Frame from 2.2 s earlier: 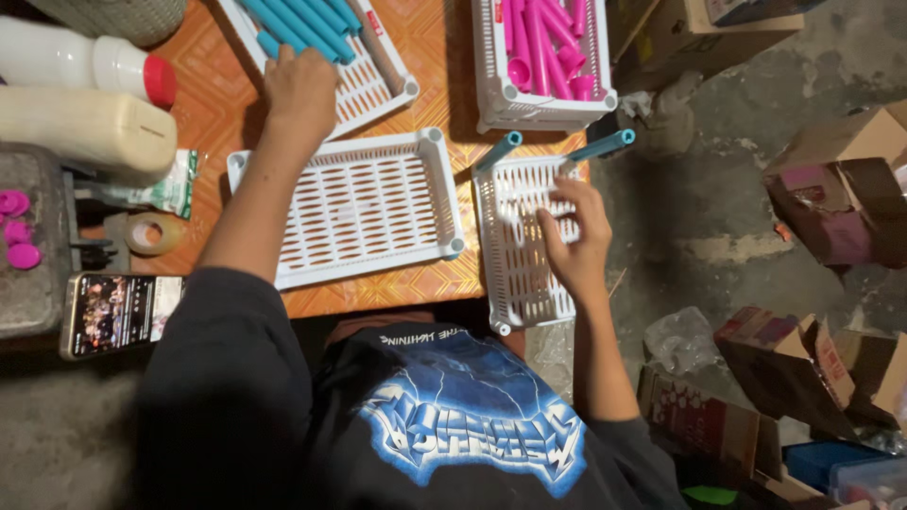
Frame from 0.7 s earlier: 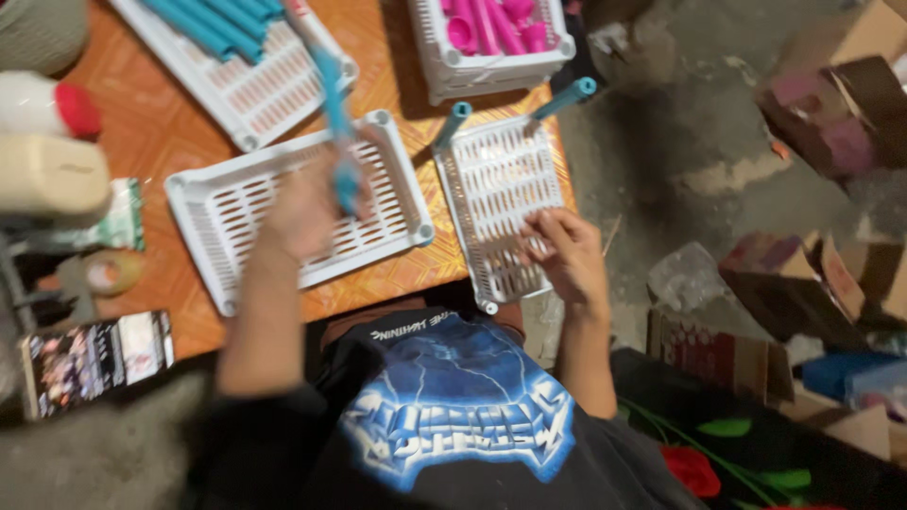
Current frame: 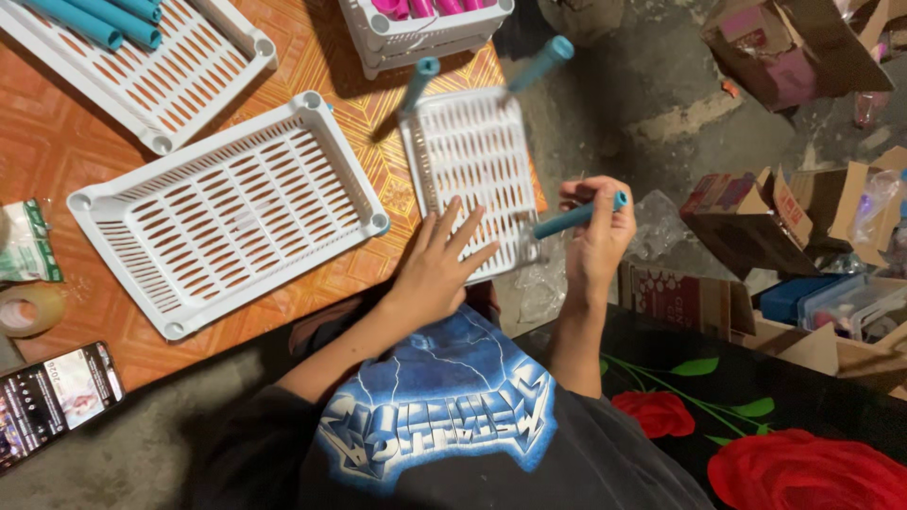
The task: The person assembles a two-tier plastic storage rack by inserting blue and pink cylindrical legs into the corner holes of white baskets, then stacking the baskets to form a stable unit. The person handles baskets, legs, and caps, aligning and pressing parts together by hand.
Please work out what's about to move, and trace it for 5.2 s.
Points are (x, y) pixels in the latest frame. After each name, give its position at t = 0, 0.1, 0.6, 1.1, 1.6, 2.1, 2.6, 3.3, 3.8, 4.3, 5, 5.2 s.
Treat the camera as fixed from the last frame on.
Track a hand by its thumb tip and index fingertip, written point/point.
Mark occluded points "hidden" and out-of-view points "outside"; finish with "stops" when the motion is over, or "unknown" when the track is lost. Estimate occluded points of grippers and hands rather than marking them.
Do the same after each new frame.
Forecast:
white slotted plastic basket: (472, 177) (485, 193) (484, 165) (477, 157) (476, 159) (484, 157) (475, 156) (486, 139) (488, 143) (480, 148) stops
blue plastic tube leg: (417, 86) (451, 85) (496, 33) (488, 32) (501, 38) (512, 34) (510, 40) (522, 26) (524, 28) (512, 38) (494, 52) (496, 44)
blue plastic tube leg: (539, 67) (575, 99) (597, 102) (597, 96) (615, 109) (612, 111) (601, 113) (409, 175) (402, 183) (512, 252) (492, 257) (510, 218)
blue plastic tube leg: (578, 215) (585, 216) (611, 179) (615, 127) (633, 148) (627, 149) (616, 148) (440, 183) (425, 190) (546, 263) (511, 270) (533, 233)
left hand: (458, 285)/(495, 245) (447, 284)/(492, 257) (428, 231)/(480, 205) (423, 222)/(472, 195) (459, 256)/(482, 218) (458, 261)/(488, 218) (452, 249)/(476, 213) (459, 241)/(469, 210) (458, 244)/(467, 222) (450, 239)/(474, 210) (447, 233)/(470, 210) (440, 245)/(466, 214)
right hand: (610, 184)/(592, 185) (619, 186)/(600, 186) (608, 141)/(624, 124) (603, 80)/(608, 76) (637, 96)/(639, 84) (626, 101)/(634, 84) (603, 109)/(613, 90) (431, 192)/(399, 164) (421, 205)/(388, 169) (514, 255)/(513, 242) (491, 264)/(481, 246) (496, 230)/(495, 205)

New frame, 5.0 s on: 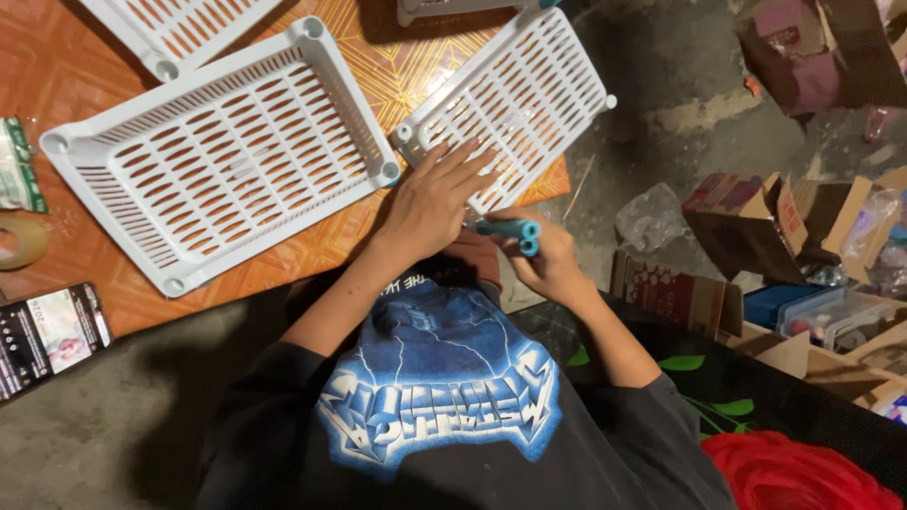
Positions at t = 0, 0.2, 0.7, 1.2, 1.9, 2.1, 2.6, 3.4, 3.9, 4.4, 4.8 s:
blue plastic tube leg: (548, 3) outside outside outside outside outside outside outside outside outside outside
blue plastic tube leg: (506, 228) (534, 190) (422, 164) (408, 165) (373, 158) (371, 154) (407, 161) stops
blue plastic tube leg: (526, 245) (560, 208) (519, 157) (507, 125) (471, 122) (472, 126) (556, 123) (653, 110) (637, 100) (636, 106) (629, 104)
left hand: (463, 196)/(491, 176) (453, 208)/(486, 179) (458, 196)/(470, 176) (462, 197)/(459, 201) (457, 196)/(467, 186) (456, 195)/(471, 180) (453, 197)/(472, 183) (454, 199)/(485, 178) stops
right hand: (506, 236)/(500, 215) (521, 200)/(524, 173) (441, 185)/(429, 153) (425, 175)/(434, 164) (392, 161)/(393, 153) (381, 166)/(384, 148) (554, 61)/(527, 63) (654, 103)/(679, 80) (639, 100)/(659, 83) (635, 107)/(657, 93) (575, 125)/(566, 125)

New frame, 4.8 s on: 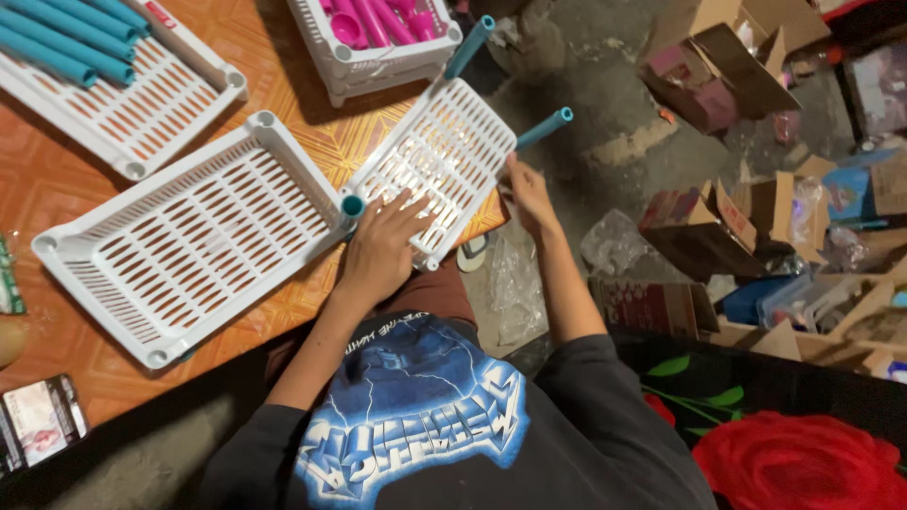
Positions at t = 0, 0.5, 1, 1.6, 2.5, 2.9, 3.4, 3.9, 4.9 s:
white slotted plastic basket: (432, 170) (484, 179) (498, 78) (195, 148) (58, 169) (67, 157) (127, 222) (105, 187) (147, 211)
blue plastic tube leg: (469, 47) (498, 32) (255, 31) hidden hidden hidden hidden hidden hidden
blue plastic tube leg: (543, 129) (604, 125) (493, 142) (128, 326) (4, 366) outside (109, 394) (89, 377) (129, 365)
left hand: (401, 242)/(428, 217) (417, 267)/(454, 241) (361, 301)/(389, 280) (137, 340)/(44, 320) (19, 317)/outside outside (95, 379)/(28, 408) (65, 341)/outside (122, 351)/(66, 362)
right hand: (508, 156)/(502, 158) (543, 173)/(546, 159) (502, 143)/(544, 86) (217, 270)/(144, 254) (232, 204)/(220, 146) outside (264, 85)/(226, 40) (247, 37)/(219, 19) (278, 87)/(253, 43)

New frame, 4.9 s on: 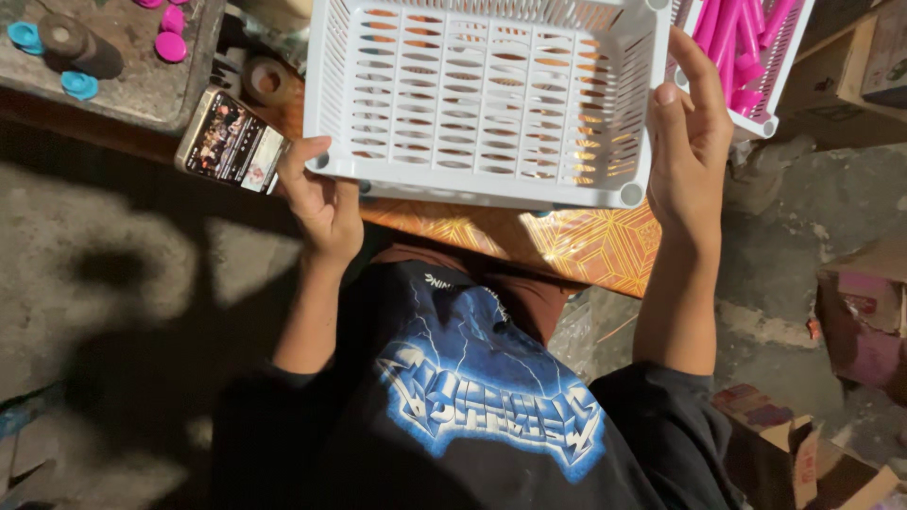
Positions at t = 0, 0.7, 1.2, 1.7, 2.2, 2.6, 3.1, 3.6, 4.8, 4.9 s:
white slotted plastic basket: (479, 93) (480, 98) (454, 105) (466, 110) (463, 111) (463, 110) (475, 107) (486, 90) stops
blue plastic tube leg: (540, 211) (540, 211) (554, 211) (570, 211) hidden hidden hidden hidden hidden hidden
left hand: (349, 167)/(321, 145) (354, 183)/(322, 165) (351, 184)/(326, 182) (360, 183)/(341, 182) (355, 191)/(336, 191) (365, 195)/(334, 186) (308, 36)/outside outside outside outside
right hand: (665, 92)/(672, 43) (668, 99)/(676, 49) (683, 175)/(632, 135) (653, 203)/(616, 152) (616, 188)/(617, 148) (613, 187)/(614, 151) (690, 107)/(662, 69) (619, 12)/(602, 2) outside outside

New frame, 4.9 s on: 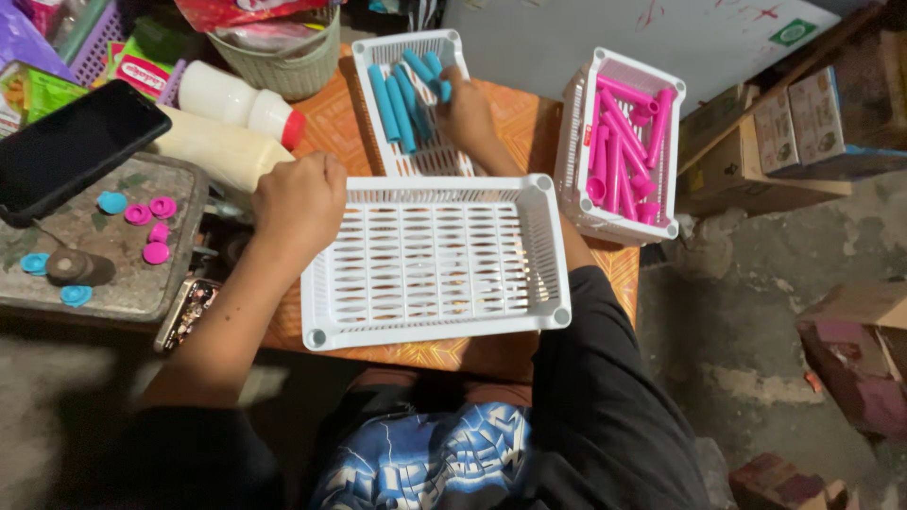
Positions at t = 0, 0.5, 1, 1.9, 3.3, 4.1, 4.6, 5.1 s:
white slotted plastic basket: (432, 261) (433, 261) (426, 253) (440, 274) (438, 260) (464, 304) (500, 317) (603, 316)
white slotted plastic basket: (413, 337) (413, 337) (413, 337) hidden hidden hidden hidden (549, 356)
blue plastic tube leg: (427, 75) (619, 140) (575, 217) hidden hidden hidden hidden hidden
bunch of blue plastic tubes: (397, 108) (397, 108) (397, 108) (397, 108) (397, 108) (397, 108) (397, 108) (437, 104)
left hand: (332, 156)/(325, 179) (351, 159)/(331, 177) (508, 186)/(494, 175) (533, 214)/(517, 199) (631, 245)/(672, 203) (339, 293)/(309, 179) (430, 307)/(391, 211) (454, 116)/(469, 67)
right hand: (440, 97)/(441, 75) (620, 153)/(644, 135) (551, 214)/(569, 189) (494, 220)/(497, 196) (472, 248)/(497, 213) (631, 292)/(665, 241) (554, 350)/(564, 311) (680, 348)/(686, 329)

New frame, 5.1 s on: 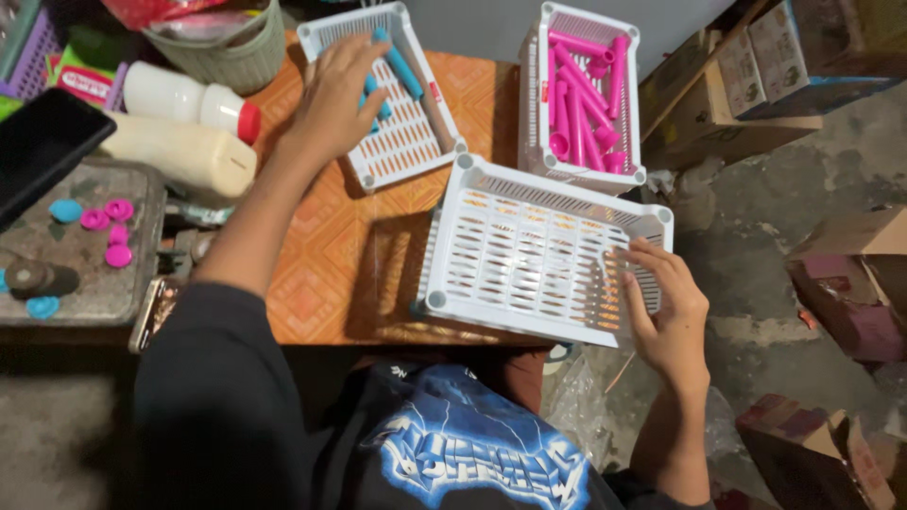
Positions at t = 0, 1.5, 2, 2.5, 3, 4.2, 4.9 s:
white slotted plastic basket: (546, 255) (532, 260) (540, 273) (540, 273) (540, 273) (540, 273) (574, 278)
white slotted plastic basket: (503, 305) (493, 320) (493, 320) (493, 320) (493, 320) (493, 320) hidden
bunch of blue plastic tubes: (371, 92) (398, 81) (470, 154) (405, 176) (362, 255) (413, 258) (530, 328)
blue plastic tube leg: hidden hidden (494, 153) (534, 118) (457, 147) (464, 123) (464, 123)
blue plastic tube leg: hidden hidden hidden (412, 160) (373, 249) (449, 242) (743, 336)
left hand: (381, 96)/(384, 45) (423, 86)/(411, 54) (508, 140)/(518, 127) (436, 148)/(428, 121) (397, 254)/(393, 215) (468, 273)/(462, 235) (555, 349)/(561, 321)
right hand: (628, 274)/(629, 253) (615, 281)/(611, 270) (631, 233)/(639, 236) (575, 172)/(581, 137) (477, 143)/(473, 128) (475, 234)/(473, 163) (833, 305)/(814, 300)

